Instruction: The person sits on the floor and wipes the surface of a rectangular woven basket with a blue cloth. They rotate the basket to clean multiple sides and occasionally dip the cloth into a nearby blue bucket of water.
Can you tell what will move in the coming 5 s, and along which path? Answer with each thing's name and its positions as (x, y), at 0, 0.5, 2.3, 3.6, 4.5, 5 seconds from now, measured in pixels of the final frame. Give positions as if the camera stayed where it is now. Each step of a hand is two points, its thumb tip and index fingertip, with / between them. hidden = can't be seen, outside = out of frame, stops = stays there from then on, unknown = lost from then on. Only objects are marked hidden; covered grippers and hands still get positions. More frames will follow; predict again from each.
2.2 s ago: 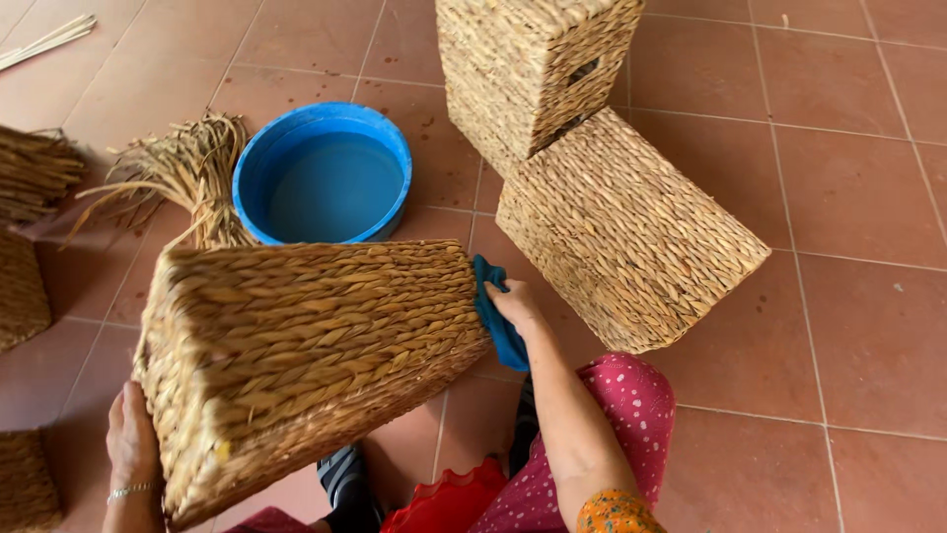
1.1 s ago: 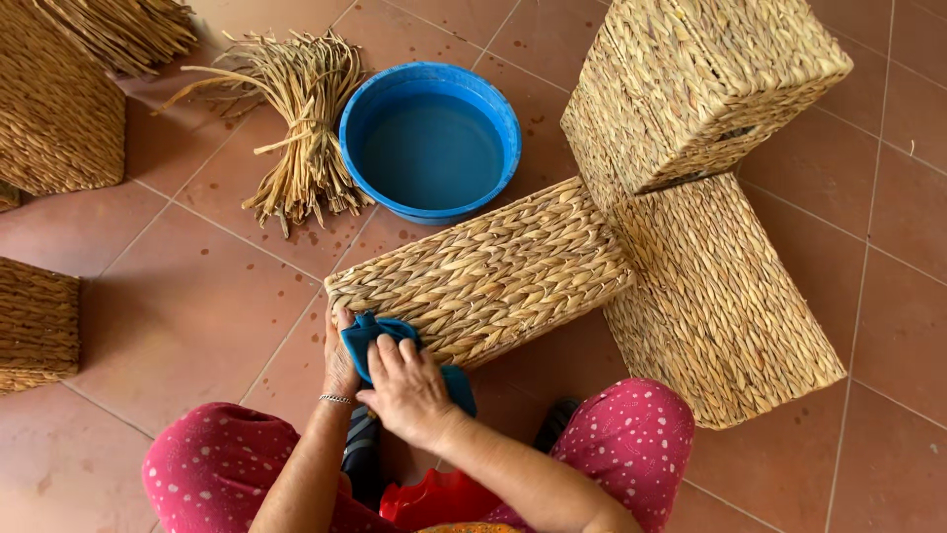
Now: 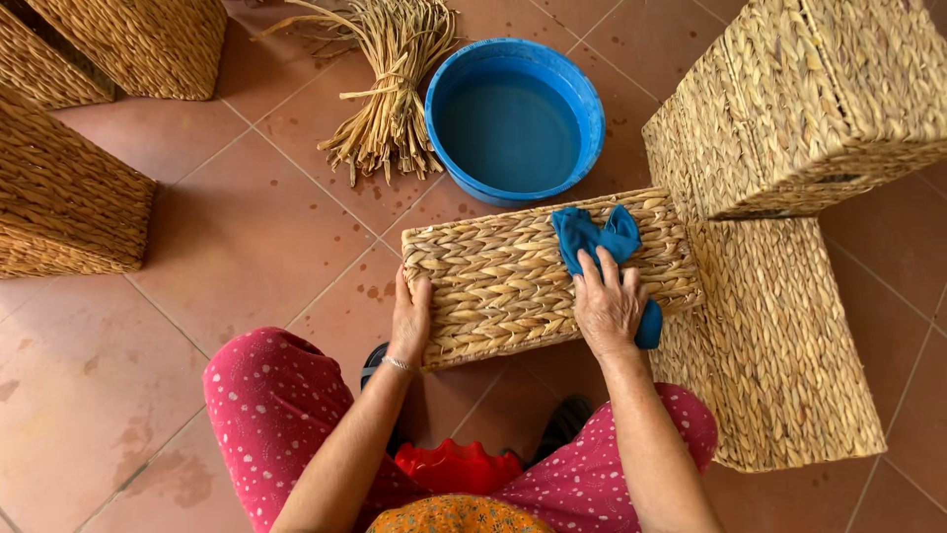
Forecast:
blue cloth: (599, 249) (475, 262) (588, 280) (600, 295) (527, 299) (632, 296)
left hand: (422, 276)/(403, 258) (421, 288)/(414, 270) stops
right hand: (575, 276)/(583, 250) (478, 290)/(470, 283) (582, 298)/(585, 310) (568, 330)/(592, 301) (522, 347)/(526, 315) (623, 315)/(632, 292)

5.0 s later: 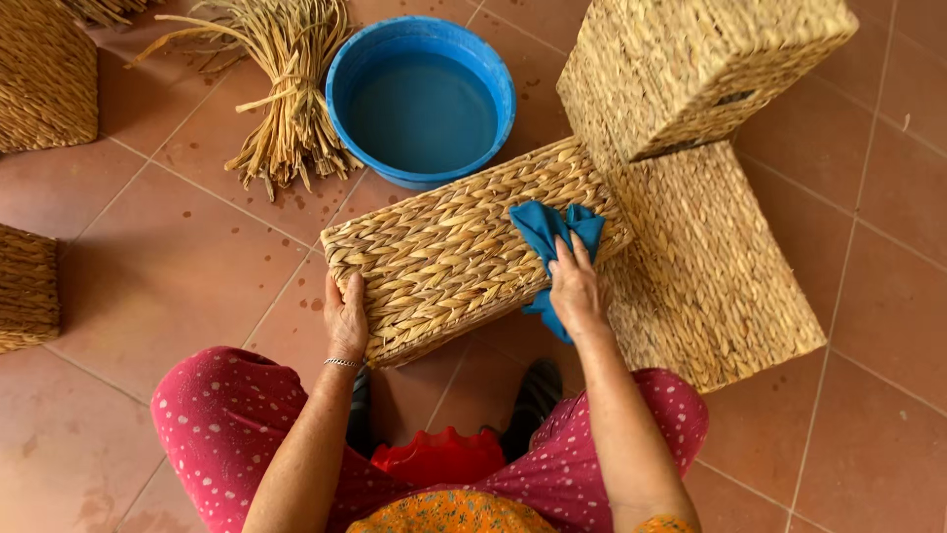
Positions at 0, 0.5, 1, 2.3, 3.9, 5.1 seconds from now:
blue cloth: (555, 244) (564, 238) (473, 274) (525, 207) (577, 232) (528, 242)
left hand: (355, 276)/(342, 262) (354, 278)/(342, 264) (355, 281)/(340, 267) (356, 303)/(342, 279) (356, 279)/(330, 255) (340, 277)/(329, 259)
right hand: (550, 265)/(555, 241) (572, 237)/(584, 209) (455, 309)/(446, 305) (525, 207)/(518, 180) (574, 256)/(579, 239) (514, 285)/(510, 262)

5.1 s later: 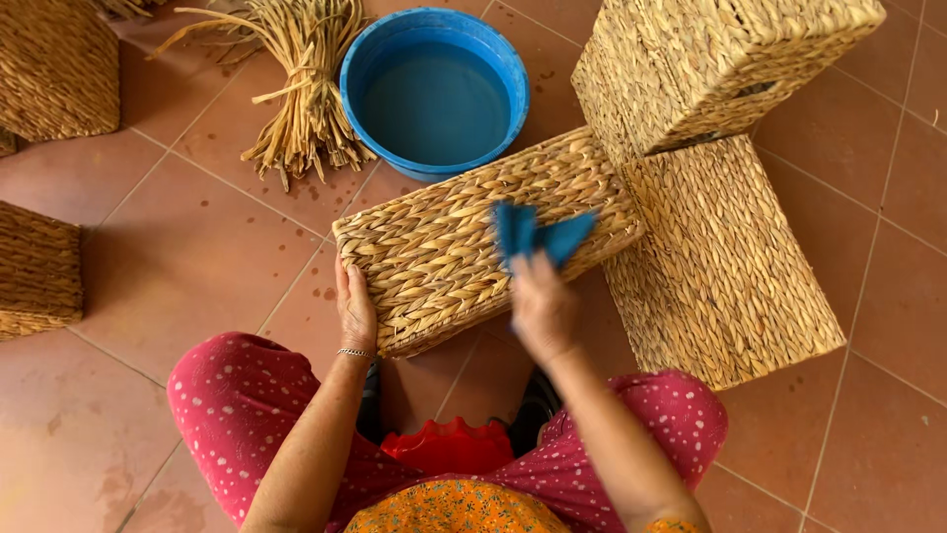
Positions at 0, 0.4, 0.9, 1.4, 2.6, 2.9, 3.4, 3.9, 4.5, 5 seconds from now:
rectangular woven basket: (485, 240) (481, 238) (480, 244) (482, 242) (501, 291) (489, 300) (500, 293) (491, 304) (495, 290) (497, 287)
blue cloth: (536, 237) (434, 290) (551, 224) (537, 245) (674, 235) (589, 242) (409, 294) (603, 210) (405, 313) (474, 311)
left hand: (349, 269)/(338, 251) (348, 270)/(344, 253) (352, 270)/(345, 255) (358, 273)/(348, 255) (392, 333)/(362, 307) (393, 343)/(357, 316) (388, 347)/(358, 317) (393, 355)/(362, 324) (396, 362)/(355, 318) (404, 281)/(396, 258)
right hand: (521, 280)/(517, 257) (473, 325)/(453, 300) (537, 274)/(540, 247) (556, 273)/(547, 248) (697, 242)/(715, 221) (573, 274)/(614, 228) (438, 319)/(428, 305) (596, 232)/(608, 211) (420, 356)/(410, 330) (491, 349)/(483, 319)

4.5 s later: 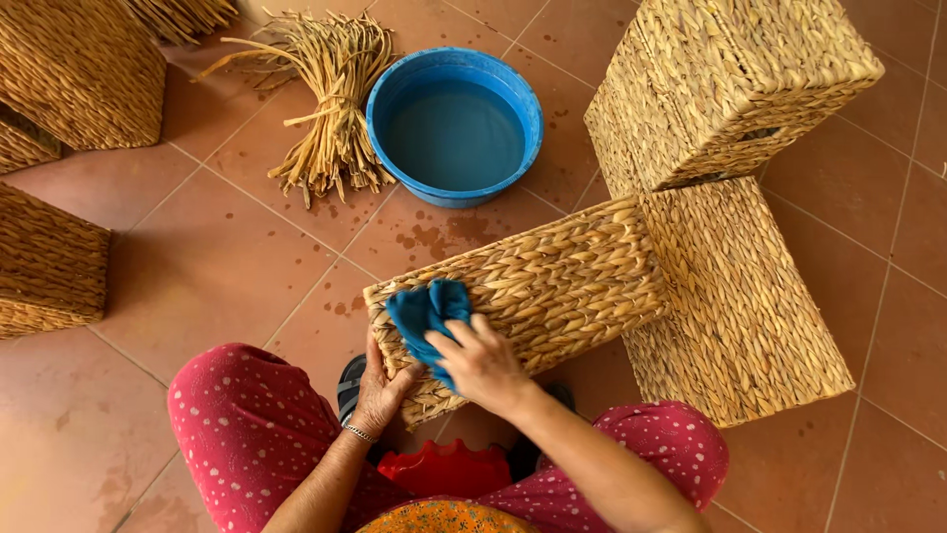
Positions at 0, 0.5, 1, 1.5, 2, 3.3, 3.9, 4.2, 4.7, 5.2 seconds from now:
blue cloth: (429, 318) (494, 321) (473, 307) (560, 265) (438, 356) (558, 305) (636, 240) (510, 334) (639, 248) (567, 327)
left hand: (416, 366)/(378, 322) (429, 288)/(421, 268) (448, 283)/(436, 291) (444, 281)/(437, 290) (461, 288)/(468, 311) (448, 277)/(456, 287) (458, 281)/(462, 303) (453, 282)/(457, 298) (464, 290)/(453, 298) (544, 195)/(521, 213)
right hand: (440, 361)/(433, 334) (509, 359)/(503, 329) (465, 342)/(470, 319) (556, 292)/(563, 274) (456, 391)/(457, 365) (552, 335)/(561, 319) (623, 263)/(635, 250) (518, 373)/(519, 349) (630, 273)/(648, 259) (570, 345)/(587, 322)

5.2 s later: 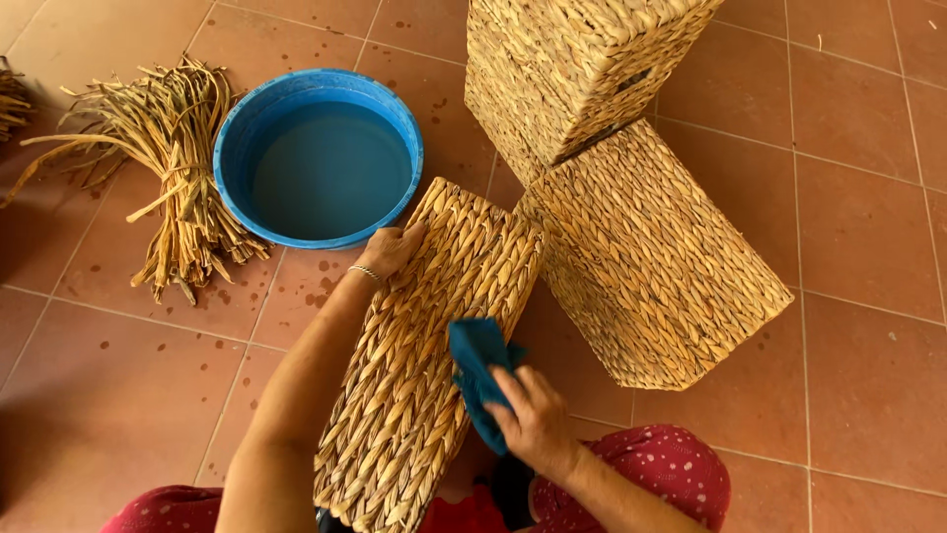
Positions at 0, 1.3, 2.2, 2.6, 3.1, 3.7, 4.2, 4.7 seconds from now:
rectangular woven basket: (426, 355) (460, 329) (424, 327) (406, 353) (417, 332) (401, 350) (384, 353) (402, 302)
blue cloth: (482, 373) (477, 396) (309, 426) (467, 197) (297, 414) (380, 254) (384, 294) (327, 487)
left hand: (421, 226)/(409, 249) (333, 315)/(343, 306) (266, 333)/(293, 345) (280, 352)/(308, 354) (251, 330)/(283, 365) (264, 339)/(299, 354) (248, 341)/(279, 376) (253, 324)/(280, 335)
right hand: (493, 391)/(501, 360) (462, 446)/(474, 406) (334, 475)/(332, 445) (473, 212)/(481, 194) (304, 483)/(297, 449) (386, 277)/(395, 249) (404, 305)/(404, 284) (352, 532)/(330, 489)

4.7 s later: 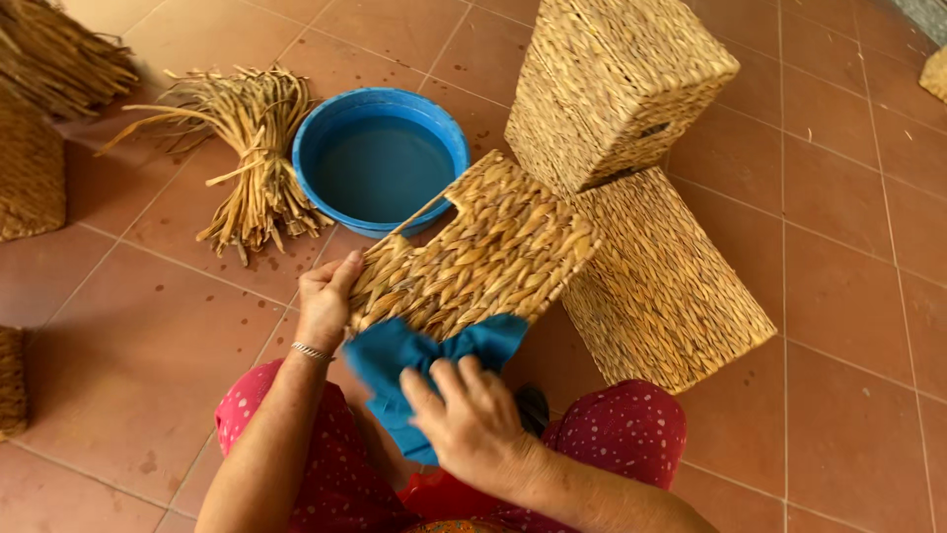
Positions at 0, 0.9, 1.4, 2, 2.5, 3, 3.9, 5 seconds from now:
rectangular woven basket: (471, 266) (470, 259) (454, 289) (473, 300) (471, 284) (462, 305) (459, 301) (467, 279)
blue cloth: (417, 367) (446, 359) (532, 224) (385, 275) (401, 344) (498, 162) (478, 175) (473, 318)
left hand: (356, 257)/(370, 274) (357, 260)/(368, 270) (351, 261)/(369, 279) (323, 260)/(377, 269) (337, 261)/(372, 297) (368, 279)/(385, 299) (366, 282)/(381, 288) (351, 273)/(364, 280)
right hand: (426, 410)/(424, 364) (450, 410)/(450, 366) (537, 241)/(553, 227) (376, 265)/(387, 248) (414, 372)/(403, 339) (505, 160)/(519, 149) (487, 166)/(503, 154) (487, 334)/(496, 312)

